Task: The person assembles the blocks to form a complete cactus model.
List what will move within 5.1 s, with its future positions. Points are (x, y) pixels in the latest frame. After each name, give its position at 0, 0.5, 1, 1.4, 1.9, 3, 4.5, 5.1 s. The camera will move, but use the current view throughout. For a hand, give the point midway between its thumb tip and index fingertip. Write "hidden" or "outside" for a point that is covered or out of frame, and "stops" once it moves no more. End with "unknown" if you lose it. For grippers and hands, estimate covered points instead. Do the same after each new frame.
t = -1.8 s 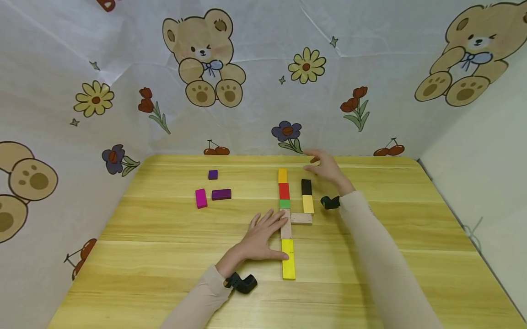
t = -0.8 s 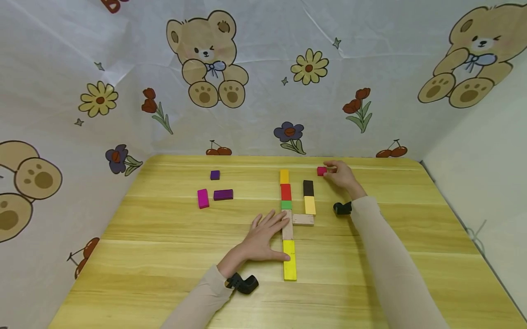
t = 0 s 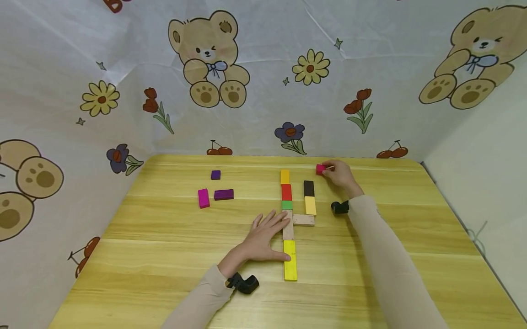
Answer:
small pink square block: (320, 169) (302, 159) (288, 160) (287, 164) stops
right hand: (327, 168) (308, 158) (294, 159) (292, 162) (291, 165) (311, 176) unknown

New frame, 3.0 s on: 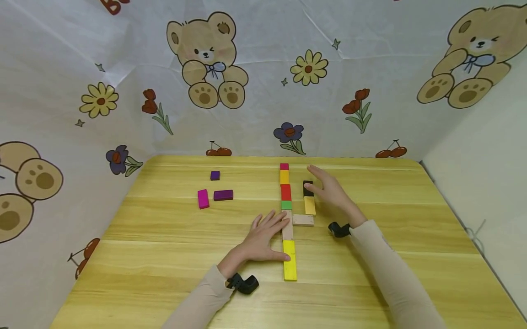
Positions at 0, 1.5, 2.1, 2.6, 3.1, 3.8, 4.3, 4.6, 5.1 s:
long dark purple block: (223, 195) (223, 195) (224, 195) (223, 195) (224, 193) (254, 190) (268, 194) (270, 195) (272, 195)

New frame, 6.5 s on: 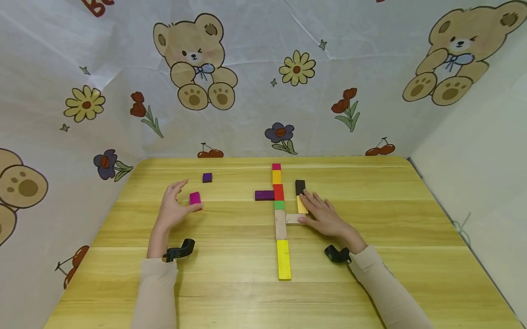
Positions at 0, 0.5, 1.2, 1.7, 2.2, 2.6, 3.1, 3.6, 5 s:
magenta rectangular block: (195, 200) (195, 200) (195, 201) (196, 201) (204, 193) (238, 179) (256, 179) (257, 183) (257, 184)
left hand: (197, 193) (196, 201) (196, 202) (195, 202) (205, 194) (240, 179) (258, 178) (258, 182) (209, 166)

